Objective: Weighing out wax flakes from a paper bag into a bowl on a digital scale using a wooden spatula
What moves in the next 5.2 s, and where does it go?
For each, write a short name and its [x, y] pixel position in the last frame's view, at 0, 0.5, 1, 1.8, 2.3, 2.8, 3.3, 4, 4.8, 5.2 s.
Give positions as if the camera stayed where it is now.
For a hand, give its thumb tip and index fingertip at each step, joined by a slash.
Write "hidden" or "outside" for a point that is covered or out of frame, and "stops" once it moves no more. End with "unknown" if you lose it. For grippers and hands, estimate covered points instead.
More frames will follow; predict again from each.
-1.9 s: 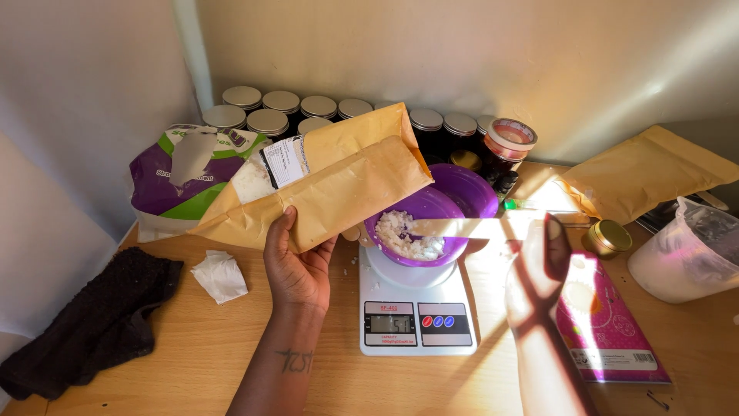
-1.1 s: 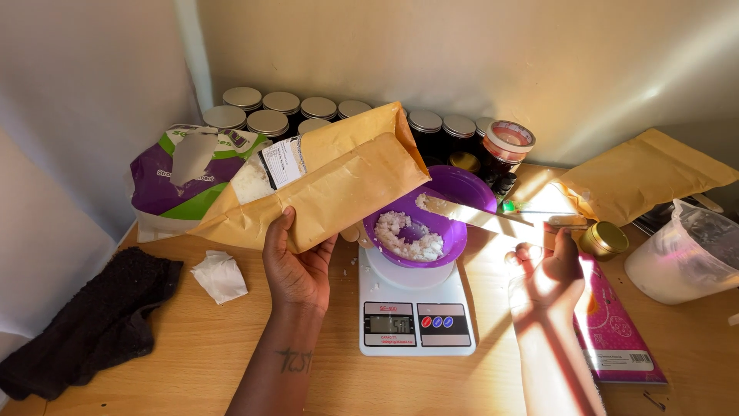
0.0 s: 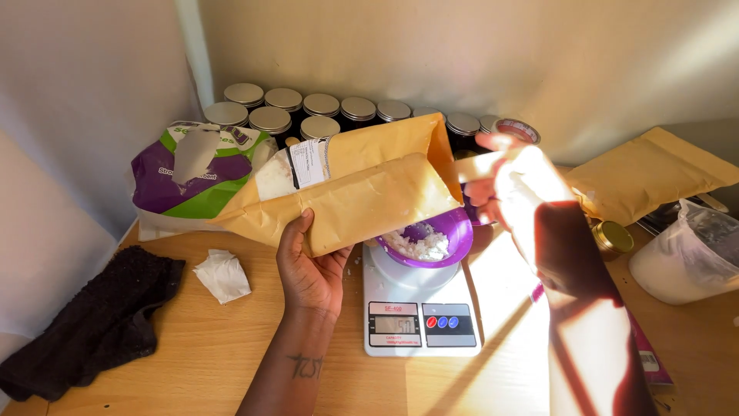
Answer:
open brown paper wax bag: [346, 187] [320, 163] [322, 166] [327, 170] [322, 170] [322, 167] [320, 165] [332, 171] [331, 168] [324, 167]
wooden spatula: [464, 170] [403, 115] [405, 119] [404, 122] [405, 121] [401, 121] [402, 121] [421, 131] [412, 126] [406, 123]
purple plastic bowl: [427, 237] [427, 237] [419, 227] [473, 206] [544, 215] [577, 234] [572, 243] [577, 251] stops
purple plastic bowl: [471, 206] [471, 206] [471, 206] [471, 206] [471, 206] [471, 206] [471, 206] [459, 192] [457, 194] [440, 226]
left hand: [309, 211]/[308, 196] [287, 208]/[305, 207] [285, 208]/[303, 206] [285, 206]/[304, 206] [291, 214]/[298, 204] [291, 213]/[297, 204] [291, 212]/[299, 204] [293, 207]/[311, 209] [289, 207]/[306, 207] [284, 209]/[302, 208]
right hand: [503, 176]/[480, 148] [490, 212]/[487, 209] [459, 226]/[460, 237] [507, 226]/[509, 233] [577, 231]/[574, 242] [603, 252]/[616, 276] [603, 249]/[599, 268] [484, 208]/[505, 207] [501, 215]/[514, 217] [509, 226]/[516, 231]

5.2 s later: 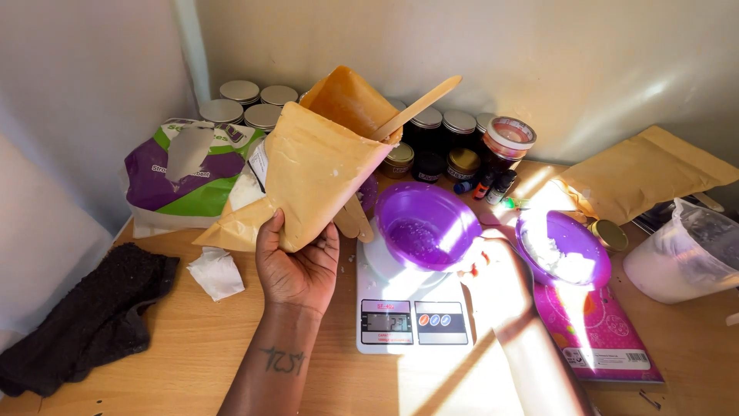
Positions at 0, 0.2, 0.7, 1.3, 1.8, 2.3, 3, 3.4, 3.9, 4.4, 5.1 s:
open brown paper wax bag: [315, 165] [313, 165] [319, 163] [316, 159] [319, 160] [338, 174] [346, 193] [341, 189] [338, 185] [310, 177] [300, 174]
wooden spatula: [397, 121] [392, 122] [405, 125] [400, 125] [402, 127] [438, 166] [482, 181] [464, 188] [455, 172] [505, 162] [464, 207]
purple plastic bowl: [427, 225] [420, 229] [414, 239] stops
left hand: [275, 208]/[293, 206] [273, 208]/[292, 206] [278, 206]/[297, 204] [278, 207]/[284, 197] [280, 209]/[287, 197] [297, 202]/[307, 197] [303, 209]/[305, 192] [298, 200]/[296, 185] [297, 197]/[296, 183] [273, 201]/[269, 181] [266, 200]/[264, 185]
right hand: [502, 225]/[508, 230] [503, 221]/[503, 229] [516, 222]/[518, 229] [438, 309]/[423, 325] [444, 324]/[453, 341] [485, 244]/[475, 246] [507, 184]/[490, 175] [470, 182]/[454, 208] [501, 167]/[478, 173] [568, 150]/[553, 153] [486, 194]/[468, 202]

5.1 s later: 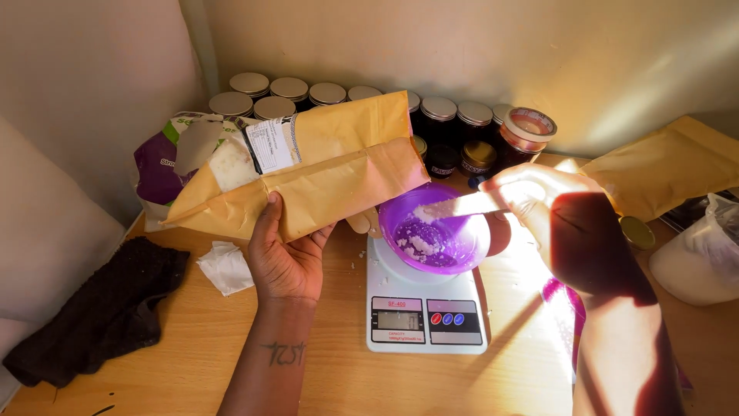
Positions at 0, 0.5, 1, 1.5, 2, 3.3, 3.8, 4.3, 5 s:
open brown paper wax bag: [309, 168] [331, 175] [356, 183] [368, 190] [326, 167] [305, 168] [309, 171] [331, 173] [357, 196]
wooden spatula: [483, 202] [532, 161] [483, 184] [485, 175] [487, 166] [491, 202] [531, 184] [472, 188] [500, 198]
left hand: [275, 194]/[273, 179] [293, 195]/[291, 177] [321, 194]/[320, 180] [333, 199]/[327, 184] [289, 197]/[286, 174] [272, 195]/[263, 176] [277, 195]/[272, 176] [288, 198]/[289, 177] [330, 215]/[307, 184]
right hand: [507, 189]/[487, 197] [619, 148]/[610, 139] [484, 182]/[481, 204] [487, 176]/[470, 185] [532, 165]/[506, 158] [568, 220]/[599, 232] [600, 193]/[574, 175] [580, 189]/[497, 179] [537, 189]/[534, 191]

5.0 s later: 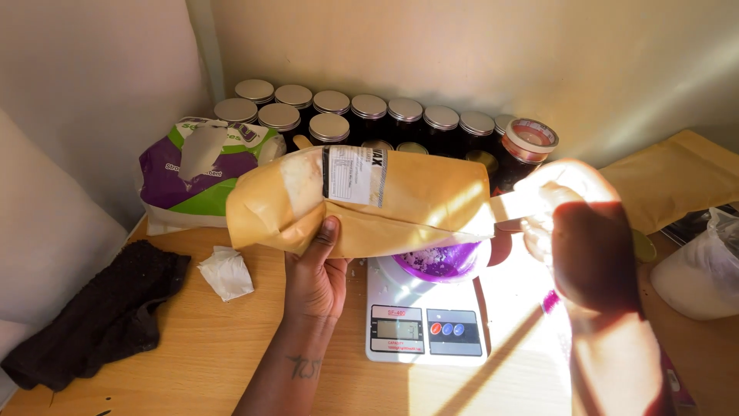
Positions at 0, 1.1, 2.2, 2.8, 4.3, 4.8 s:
open brown paper wax bag: [360, 202] [328, 181] [303, 179] [307, 180] [377, 205] [373, 200]
wooden spatula: [502, 208] [456, 192] [547, 192] [490, 216] hidden hidden
left hand: [333, 221]/[311, 190] [284, 196]/[282, 181] [275, 199]/[254, 182] [278, 199]/[255, 182] [339, 212]/[334, 191] [331, 209]/[323, 189]
right hand: [539, 199]/[536, 201] [504, 186]/[480, 177] [618, 169]/[613, 176] [521, 214]/[503, 201] [479, 214]/[461, 205] [504, 209]/[485, 206]

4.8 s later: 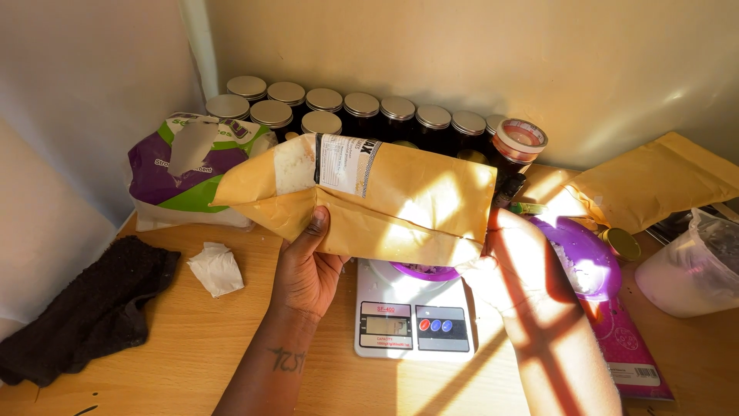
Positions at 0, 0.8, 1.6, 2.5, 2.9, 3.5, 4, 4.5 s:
open brown paper wax bag: [364, 199] [310, 176] [295, 175] [321, 183] [352, 198] [351, 195] [305, 175] [301, 176]
wooden spatula: hidden [507, 177] [487, 216] [524, 184] [478, 208] [482, 200] [509, 173] [482, 233]
left hand: [322, 208]/[314, 187] [275, 203]/[270, 177] [266, 200]/[240, 180] [285, 203]/[281, 182] [314, 208]/[313, 193] [316, 207]/[309, 190] [270, 201]/[265, 179] [272, 200]/[255, 179]
right hand: [493, 209]/[475, 206] [561, 177]/[526, 162] [536, 208]/[554, 257] [601, 157]/[585, 168] [478, 190]/[475, 221] [483, 177]/[478, 215] [579, 164]/[561, 170] [513, 228]/[493, 216]

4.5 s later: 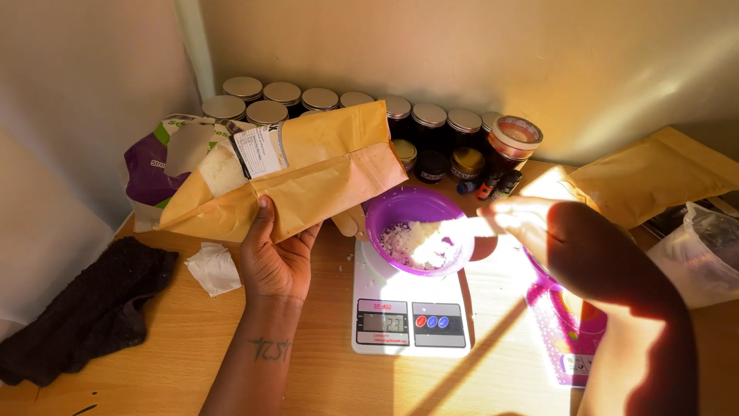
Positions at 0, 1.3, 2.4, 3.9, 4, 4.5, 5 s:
open brown paper wax bag: [294, 173] [312, 177] [328, 188] [285, 172] [283, 171] [291, 175] [324, 185]
wooden spatula: [473, 226] [522, 175] [443, 207] [528, 164] [509, 180] [516, 181] [500, 180]
left hand: [266, 196]/[249, 177] [278, 199]/[276, 177] [287, 197]/[286, 184] [254, 197]/[236, 177] [253, 195]/[236, 177] [260, 196]/[243, 178] [291, 202]/[283, 177]
right hand: [503, 221]/[485, 210] [593, 144]/[583, 181] [452, 207]/[443, 206] [616, 153]/[584, 148] [579, 169]/[554, 174] [586, 179]/[581, 211] [563, 178]/[535, 159]

